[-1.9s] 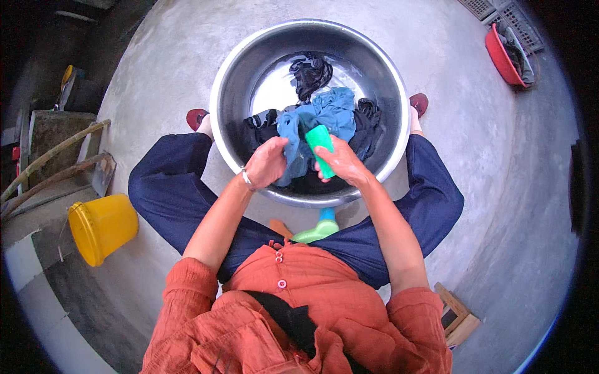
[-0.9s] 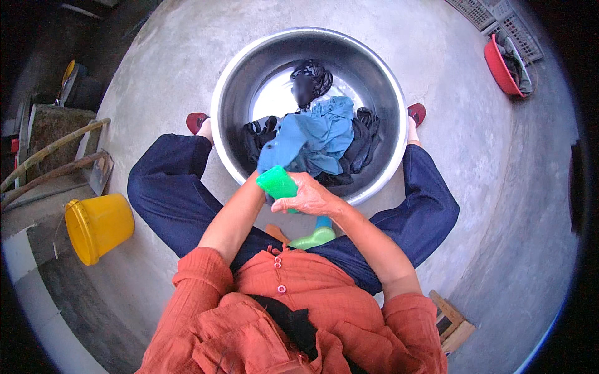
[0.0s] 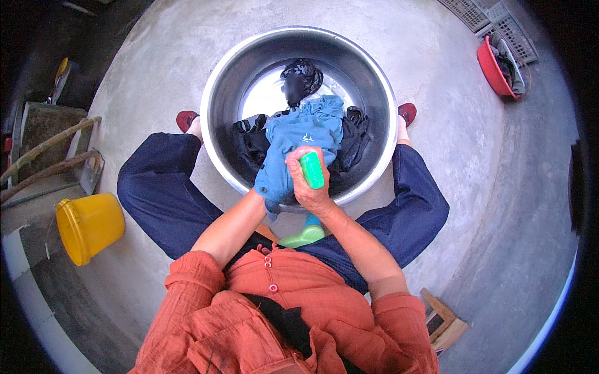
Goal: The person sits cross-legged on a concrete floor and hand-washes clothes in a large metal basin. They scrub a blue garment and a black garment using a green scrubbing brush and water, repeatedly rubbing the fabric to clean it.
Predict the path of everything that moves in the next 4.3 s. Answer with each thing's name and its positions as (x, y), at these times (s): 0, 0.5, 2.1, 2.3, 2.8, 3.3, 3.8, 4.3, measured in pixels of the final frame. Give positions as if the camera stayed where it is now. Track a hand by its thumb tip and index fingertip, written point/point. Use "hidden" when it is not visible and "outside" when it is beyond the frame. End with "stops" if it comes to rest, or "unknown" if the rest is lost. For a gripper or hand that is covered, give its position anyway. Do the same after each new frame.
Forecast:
green scrubbing bar: (312, 169) (339, 128) (337, 124) (300, 166) (333, 119) (312, 144) (315, 143) (309, 142)
left hand: (301, 154)/(308, 142) (299, 139)/(322, 136) (299, 130)/(321, 127) (289, 136)/(306, 136) (307, 132)/(319, 122) (304, 144)/(311, 137) (301, 143)/(295, 132) (303, 145)/(303, 133)
right hand: (296, 154)/(298, 152) (320, 119)/(322, 120) (313, 127)/(320, 122) (286, 157)/(295, 144) (314, 122)/(318, 122) (291, 144)/(305, 141) (294, 147)/(301, 144) (287, 155)/(298, 149)

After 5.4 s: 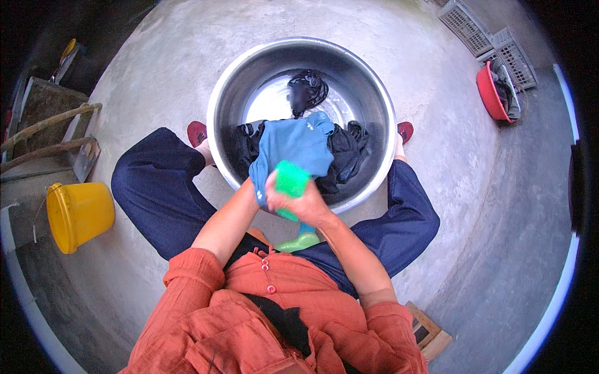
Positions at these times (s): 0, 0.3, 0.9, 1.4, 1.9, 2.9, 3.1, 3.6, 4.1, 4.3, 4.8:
green scrubbing bar: (291, 182) (336, 139) (312, 155) (321, 161) (294, 179) (308, 165) (309, 170) (290, 199) (293, 181) (325, 156) (321, 154)
blue garment: (293, 150) (295, 163) (292, 161) (295, 162) (306, 153) (294, 161) (290, 161) (291, 150) (313, 161) (294, 175) (291, 168)
left hand: (300, 160)/(303, 146) (326, 165)/(327, 145) (311, 157)/(321, 150) (320, 163)/(321, 163) (318, 167)/(320, 160) (313, 174)/(316, 147) (306, 166)/(311, 139) (301, 156)/(304, 137) (306, 166)/(310, 154) (305, 165)/(309, 155) (295, 140)/(319, 145)
right hand: (274, 193)/(275, 181) (322, 136)/(327, 133) (296, 157)/(314, 138) (305, 162)/(305, 156) (279, 197)/(280, 193) (305, 160)/(305, 149) (303, 165)/(303, 158) (265, 205)/(266, 198) (271, 197)/(273, 193) (294, 166)/(299, 163) (309, 151)/(315, 144)

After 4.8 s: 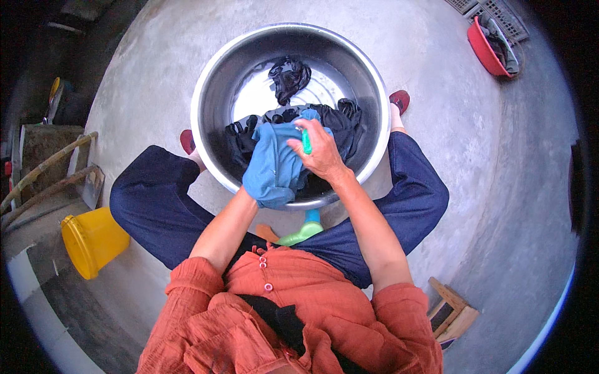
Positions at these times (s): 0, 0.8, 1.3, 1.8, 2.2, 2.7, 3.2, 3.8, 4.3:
green scrubbing bar: (306, 141) (267, 206) (276, 176) (296, 148) (324, 144) (263, 202) (274, 175) (309, 141) (298, 148)
left hand: (276, 132)/(304, 131) (278, 135)/(287, 128) (280, 137)/(297, 132) (271, 134)/(292, 127) (288, 138)/(300, 119) (290, 158)/(288, 138) (291, 166)/(290, 151) (296, 172)/(294, 150) (294, 162)/(287, 136)
right hand: (293, 140)/(298, 131) (249, 204)/(253, 199) (257, 191)/(255, 187) (284, 144)/(287, 137) (309, 133)/(311, 125) (245, 203)/(248, 195) (255, 192)/(257, 187) (288, 146)/(292, 145) (284, 145)/(290, 135)

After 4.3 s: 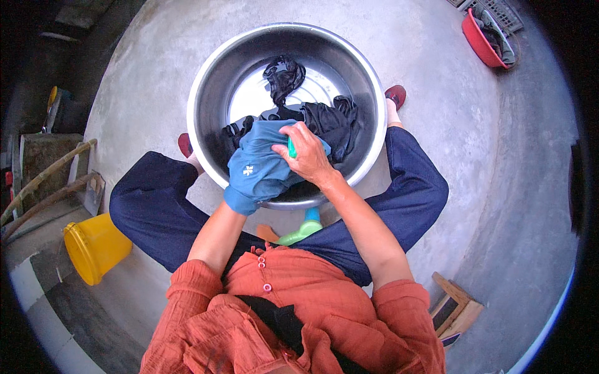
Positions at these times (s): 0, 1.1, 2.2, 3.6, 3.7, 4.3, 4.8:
green scrubbing bar: (292, 147) (298, 142) (316, 128) (274, 159) (291, 135) (346, 146) (320, 132)
blue garment: (265, 164) (271, 176) (272, 167) (273, 175) (275, 175) (269, 141) (281, 134)
left hand: (289, 162)/(281, 136) (295, 162)/(293, 143) (302, 156)/(308, 128) (295, 160)/(289, 150) (292, 162)/(286, 154) (258, 134)/(254, 121) (289, 154)/(295, 145)
right hand: (278, 145)/(284, 135) (272, 157)/(273, 152) (294, 130)/(298, 123) (266, 167)/(260, 158) (289, 135)/(286, 128) (331, 129)/(331, 130) (295, 125)/(298, 123)

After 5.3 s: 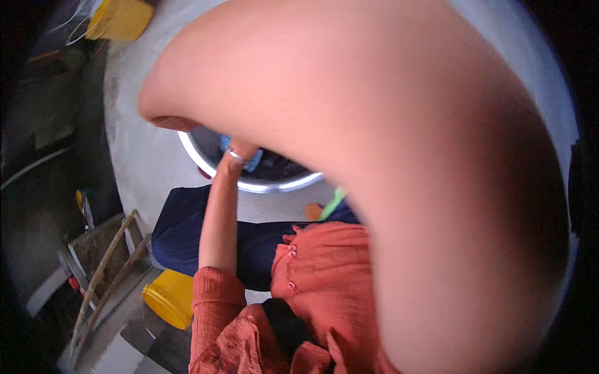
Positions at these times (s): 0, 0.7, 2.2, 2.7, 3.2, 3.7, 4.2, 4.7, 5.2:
green scrubbing bar: (284, 94) (216, 92) (287, 108) (282, 138) (300, 111) (267, 131) (278, 113) (280, 137) (266, 153)
blue garment: (251, 157) (199, 105) (263, 102) (260, 97) (258, 104) (253, 97) (260, 106) (256, 98) (256, 100)
left hand: (270, 127)/(269, 115) (247, 82)/(241, 68) (290, 121)/(297, 110) (265, 126)/(277, 116) (232, 117)/(245, 102) (261, 123)/(271, 114) (267, 119)/(277, 111) (267, 127)/(274, 126) (258, 132)/(261, 122)
right hand: (206, 114)/(210, 105) (184, 123)/(199, 107) (271, 107)/(272, 106) (269, 130)/(268, 128) (286, 111)/(281, 103) (252, 131)/(252, 129) (261, 124)/(259, 121) (264, 140)/(263, 133) (261, 154)/(258, 148)

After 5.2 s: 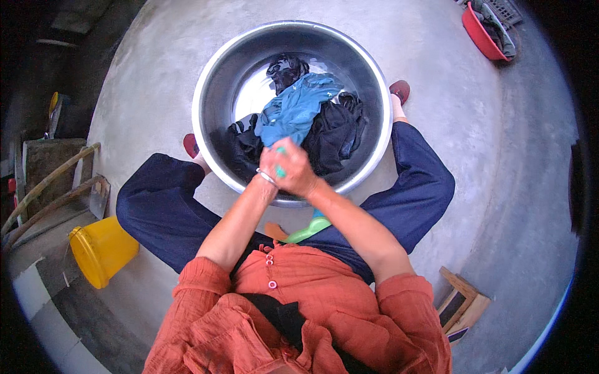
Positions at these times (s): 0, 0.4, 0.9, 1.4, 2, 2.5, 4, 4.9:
green scrubbing bar: (281, 162) (284, 158) (295, 135) (312, 149) (279, 149) (298, 132) (291, 148) (276, 173)
blue garment: (295, 110) (294, 110) (298, 109) (291, 112) (285, 131) (290, 141) (289, 148) (289, 134)
left hand: (275, 137)/(284, 130) (290, 143)/(300, 142) (293, 145)/(304, 142) (272, 128)/(288, 125) (308, 150)/(309, 139) (309, 157)/(308, 146) (305, 161)/(305, 143) (304, 153)/(303, 140)
right hand: (275, 160)/(276, 153) (277, 157)/(277, 151) (285, 140)/(285, 134) (288, 149)/(293, 143) (271, 155)/(271, 151) (281, 142)/(282, 138) (275, 151)/(278, 149) (269, 169)/(266, 166)

